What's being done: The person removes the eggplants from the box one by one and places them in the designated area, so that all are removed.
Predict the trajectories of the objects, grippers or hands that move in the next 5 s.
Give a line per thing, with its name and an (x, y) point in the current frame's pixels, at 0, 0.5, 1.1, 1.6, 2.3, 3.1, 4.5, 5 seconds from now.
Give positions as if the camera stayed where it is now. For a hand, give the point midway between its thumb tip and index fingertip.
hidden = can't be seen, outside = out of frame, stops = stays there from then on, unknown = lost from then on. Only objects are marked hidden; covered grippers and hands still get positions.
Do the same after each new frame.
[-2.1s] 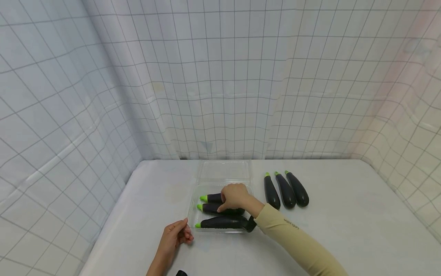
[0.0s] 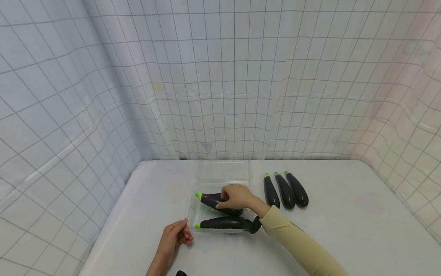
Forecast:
dark purple eggplant with green stem: (220, 205) (218, 202) (217, 199) (219, 192) (224, 180) (239, 172) (281, 169) (294, 172)
right hand: (213, 203) (212, 201) (210, 198) (209, 191) (215, 179) (229, 167) (271, 162) (285, 165)

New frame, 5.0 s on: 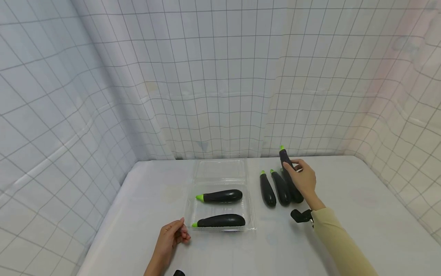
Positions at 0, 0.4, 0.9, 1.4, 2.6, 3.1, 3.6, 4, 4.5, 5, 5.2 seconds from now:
dark purple eggplant with green stem: (289, 169) (298, 171) (302, 176) (305, 179) (304, 183) stops
right hand: (281, 162) (290, 164) (293, 170) (297, 173) (295, 178) (295, 179) (295, 179) (296, 180) (297, 180) stops

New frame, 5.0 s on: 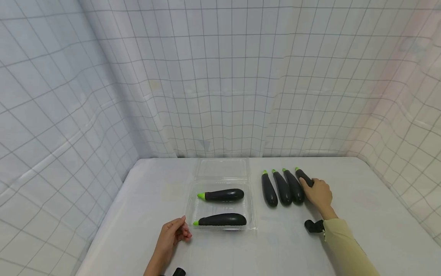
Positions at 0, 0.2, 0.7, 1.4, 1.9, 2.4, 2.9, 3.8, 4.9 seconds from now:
right hand: (301, 179) (301, 179) (300, 175) (285, 171) (267, 169) (251, 173) (237, 179) (219, 189) (215, 195)

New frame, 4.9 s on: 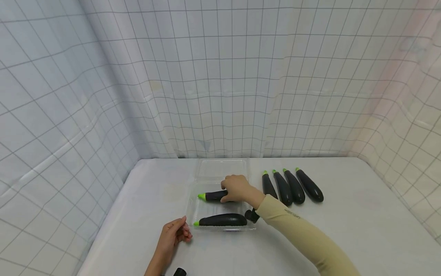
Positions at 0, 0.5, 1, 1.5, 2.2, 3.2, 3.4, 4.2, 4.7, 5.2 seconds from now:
dark purple eggplant with green stem: (222, 195) (222, 196) (221, 198) (221, 199) (222, 199) (222, 196) (221, 195) (220, 188) (222, 182) (226, 175)
right hand: (216, 195) (217, 196) (215, 198) (214, 199) (214, 200) (215, 196) (214, 195) (211, 188) (212, 181) (217, 176)

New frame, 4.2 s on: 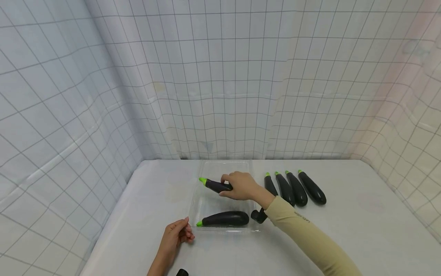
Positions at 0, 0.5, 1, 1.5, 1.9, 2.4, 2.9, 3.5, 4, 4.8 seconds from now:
dark purple eggplant with green stem: (223, 189) (224, 182) (228, 176) (238, 172) (249, 168) (262, 164) (274, 161) (285, 161) (297, 164) (311, 169)
right hand: (214, 189) (215, 182) (219, 176) (228, 172) (238, 166) (251, 162) (263, 160) (275, 160) (286, 161) (300, 165)

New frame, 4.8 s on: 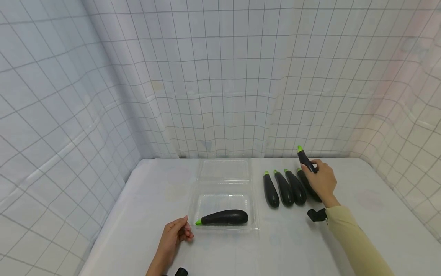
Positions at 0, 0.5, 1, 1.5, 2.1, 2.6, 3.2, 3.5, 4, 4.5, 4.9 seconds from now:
dark purple eggplant with green stem: (309, 167) (317, 171) (321, 178) (320, 180) (318, 182) (317, 182) (318, 183) stops
right hand: (299, 164) (308, 168) (313, 174) (312, 177) (309, 178) (309, 179) (311, 180) (312, 180) (314, 179) (315, 177) (309, 169)

